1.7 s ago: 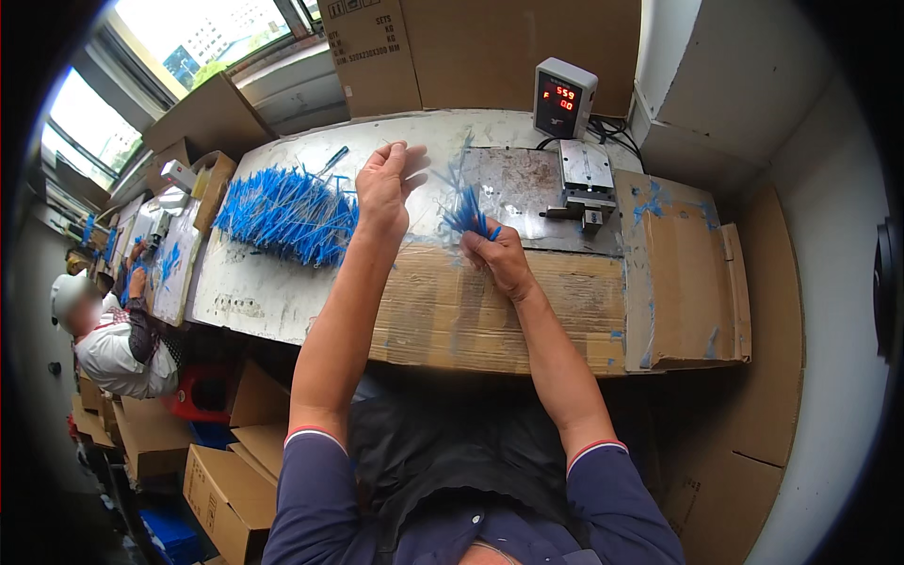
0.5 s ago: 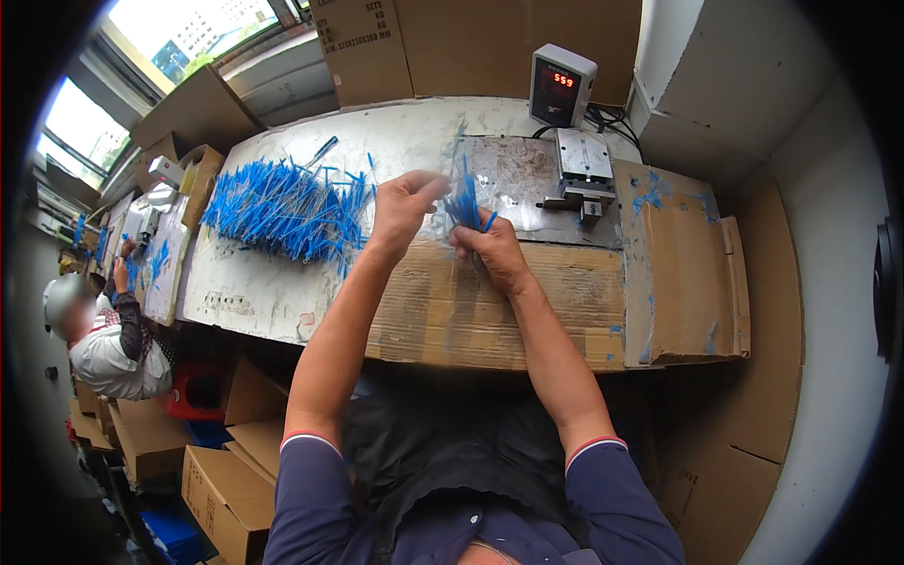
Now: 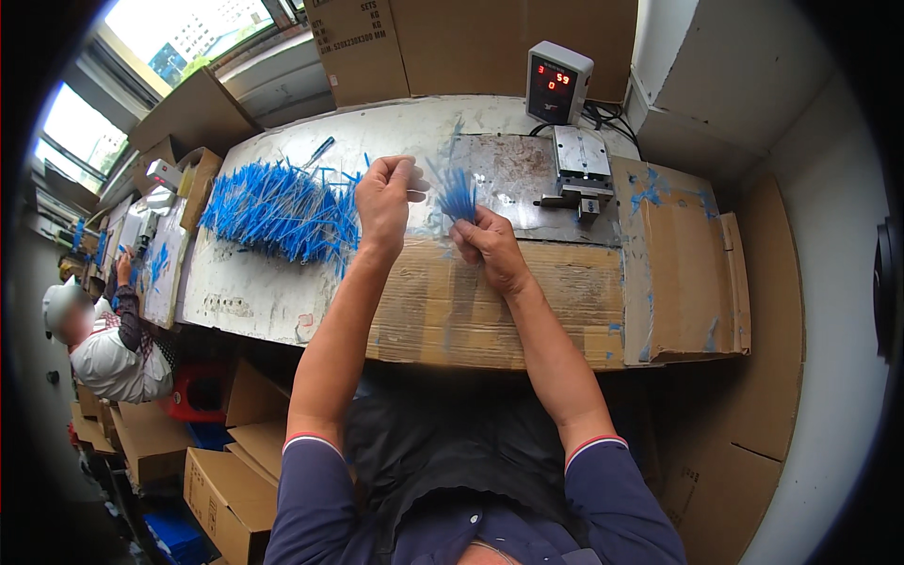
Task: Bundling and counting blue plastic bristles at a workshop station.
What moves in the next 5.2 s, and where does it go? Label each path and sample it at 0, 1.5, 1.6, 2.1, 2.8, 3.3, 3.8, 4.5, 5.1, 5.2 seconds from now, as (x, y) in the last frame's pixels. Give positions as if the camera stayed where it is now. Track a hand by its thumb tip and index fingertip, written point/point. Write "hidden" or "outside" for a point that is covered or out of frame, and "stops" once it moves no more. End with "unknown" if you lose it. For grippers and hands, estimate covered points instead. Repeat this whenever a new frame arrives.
left hand: (410, 162)/(417, 163) (445, 198)/(446, 189) (443, 199)/(445, 193) (442, 195)/(445, 194) (406, 173)/(412, 175) (388, 162)/(389, 158) (436, 237)/(437, 231) (446, 173)/(441, 165) (401, 142)/(404, 144) (385, 150)/(389, 151)
right hand: (460, 222)/(453, 220) (454, 223)/(448, 225) (453, 224)/(445, 227) (459, 216)/(447, 220) (469, 210)/(460, 203) (463, 213)/(455, 208) (470, 207)/(460, 204) (452, 224)/(446, 223) (452, 224)/(447, 228) (459, 219)/(453, 222)

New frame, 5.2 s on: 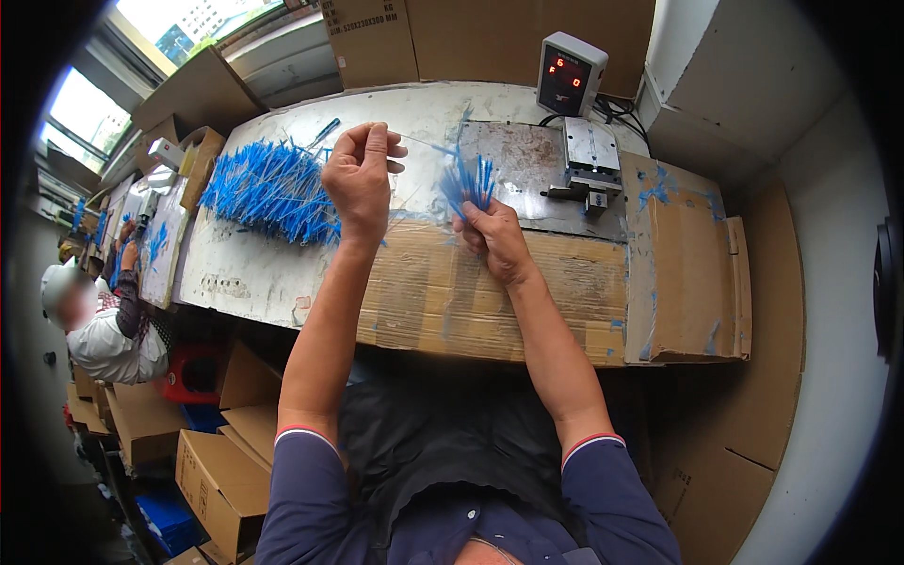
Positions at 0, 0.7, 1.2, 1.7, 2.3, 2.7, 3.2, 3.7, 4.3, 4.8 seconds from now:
bundle of blue-tipped bristles: (472, 195) (483, 191) (499, 192) (517, 187) (466, 199) (460, 204) (464, 207) (480, 216) (501, 205) (480, 205)
left hand: (389, 131)/(392, 132) (460, 238)/(470, 231) (465, 253)/(460, 245) (456, 260)/(450, 261) (413, 202)/(411, 195) (446, 171)/(448, 151) (468, 159)/(477, 149) (488, 199)/(493, 174) (392, 215)/(389, 206) (358, 260)/(351, 263)
right hand: (462, 205)/(456, 208) (483, 188)/(464, 189) (492, 190)/(479, 182) (511, 184)/(499, 175) (463, 208)/(452, 202) (455, 222)/(446, 219) (452, 227)/(448, 224) (450, 222)/(450, 218) (477, 197)/(479, 206) (461, 208)/(461, 220)

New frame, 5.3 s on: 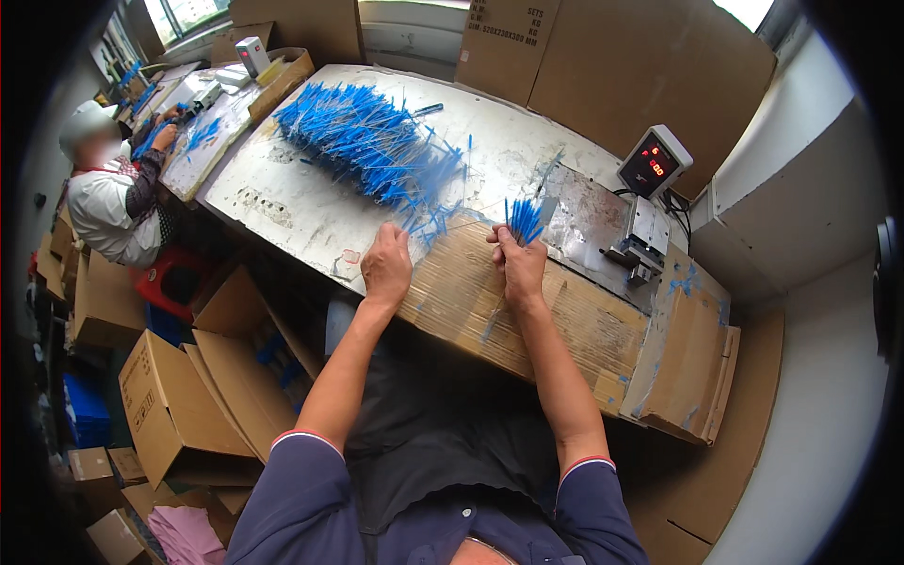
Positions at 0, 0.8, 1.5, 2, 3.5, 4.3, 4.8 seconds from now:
bundle of blue-tipped bristles: (524, 226) (526, 227) (519, 229) (512, 229) (528, 225) (505, 226) (517, 224)
left hand: (406, 234)/(398, 234) (426, 248)/(421, 245) (428, 238)/(430, 229) (394, 219)/(401, 212) (427, 207)/(444, 202) (481, 241)/(485, 218) (480, 232)/(482, 230)

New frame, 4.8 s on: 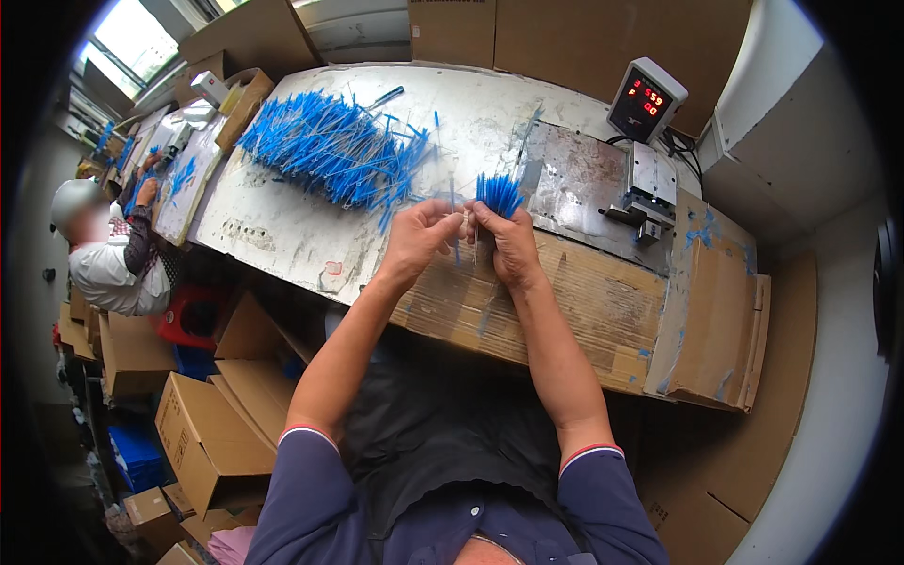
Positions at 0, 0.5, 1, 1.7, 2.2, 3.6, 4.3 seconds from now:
bundle of blue-tipped bristles: (497, 199) (506, 200) (529, 196) (513, 195) (497, 202) (471, 225) (470, 225)
left hand: (459, 216)/(462, 212) (464, 224)/(472, 226) (463, 225)/(468, 223) (425, 235)/(415, 220) (413, 225)/(405, 222) (425, 237)/(426, 238) (428, 228)/(426, 229)
right hand: (475, 203)/(472, 203) (482, 201)/(482, 201) (506, 190)/(500, 190) (487, 200)/(487, 185) (470, 209)/(469, 203) (472, 222)/(470, 212) (473, 221)/(469, 207)

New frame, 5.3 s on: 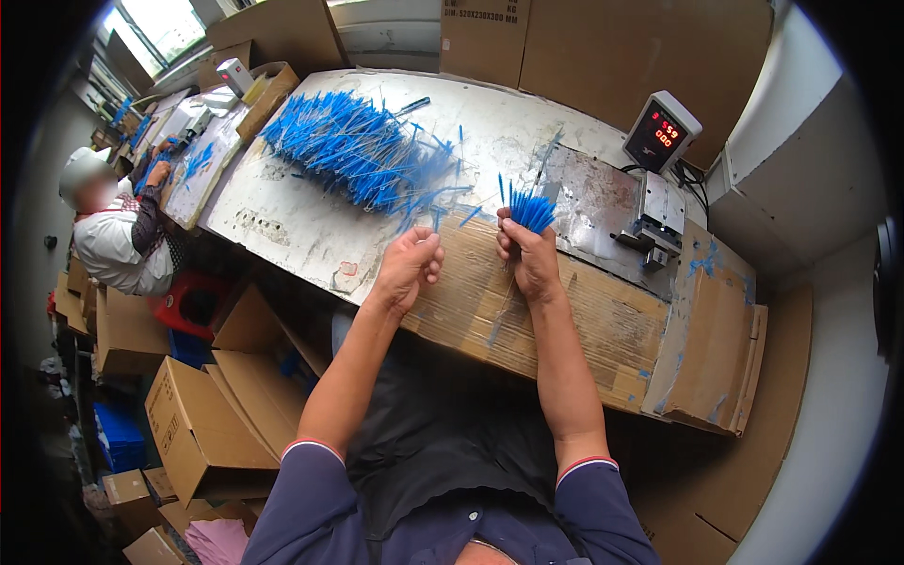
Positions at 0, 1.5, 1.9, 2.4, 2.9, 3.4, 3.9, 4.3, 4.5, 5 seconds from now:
bundle of blue-tipped bristles: (530, 216) (523, 219) (520, 218) (507, 220) (527, 215) (560, 208) (540, 212) (522, 217) (547, 209) (513, 222)
left hand: (434, 235)/(434, 236) (419, 213)/(414, 199) (412, 208)/(407, 199) (452, 213)/(453, 215) (498, 192)/(499, 191) (489, 225)/(480, 222) (502, 221)/(495, 221) (499, 233)/(491, 233) (485, 216)/(480, 216) (493, 186)/(503, 176)
right hand: (503, 220)/(498, 212) (498, 219)/(494, 216) (493, 223)/(489, 218) (484, 226)/(480, 219) (502, 217)/(496, 212) (537, 205)/(534, 202) (513, 213)/(512, 213) (506, 223)/(507, 228) (513, 214)/(512, 214) (487, 231)/(484, 227)

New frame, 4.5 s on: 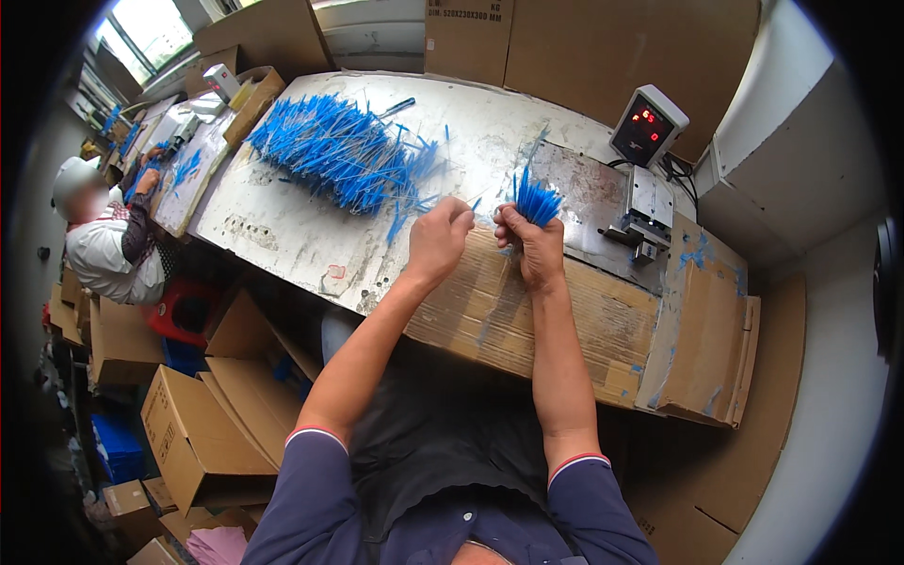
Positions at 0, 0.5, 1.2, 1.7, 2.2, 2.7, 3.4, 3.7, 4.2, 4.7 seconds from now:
bundle of blue-tipped bristles: (535, 206) (501, 220) (524, 210) (520, 211) (536, 211) (560, 210) (484, 229) (510, 212) stops
left hand: (473, 215)/(468, 215) (480, 184)/(490, 174) (418, 205)/(415, 192) (420, 198)/(419, 193) (468, 211)/(471, 206) (459, 194)/(459, 192) (459, 187)/(465, 189) (465, 191)/(467, 195) (482, 206)/(480, 193) (491, 225)/(501, 211)
right hand: (501, 212)/(500, 212) (475, 230)/(473, 226) (500, 211)/(496, 213) (495, 212)/(493, 212) (503, 205)/(503, 201) (538, 201)/(535, 204) (468, 228)/(468, 219) (479, 223)/(479, 215) (480, 223)/(479, 219) (487, 230)/(483, 220)

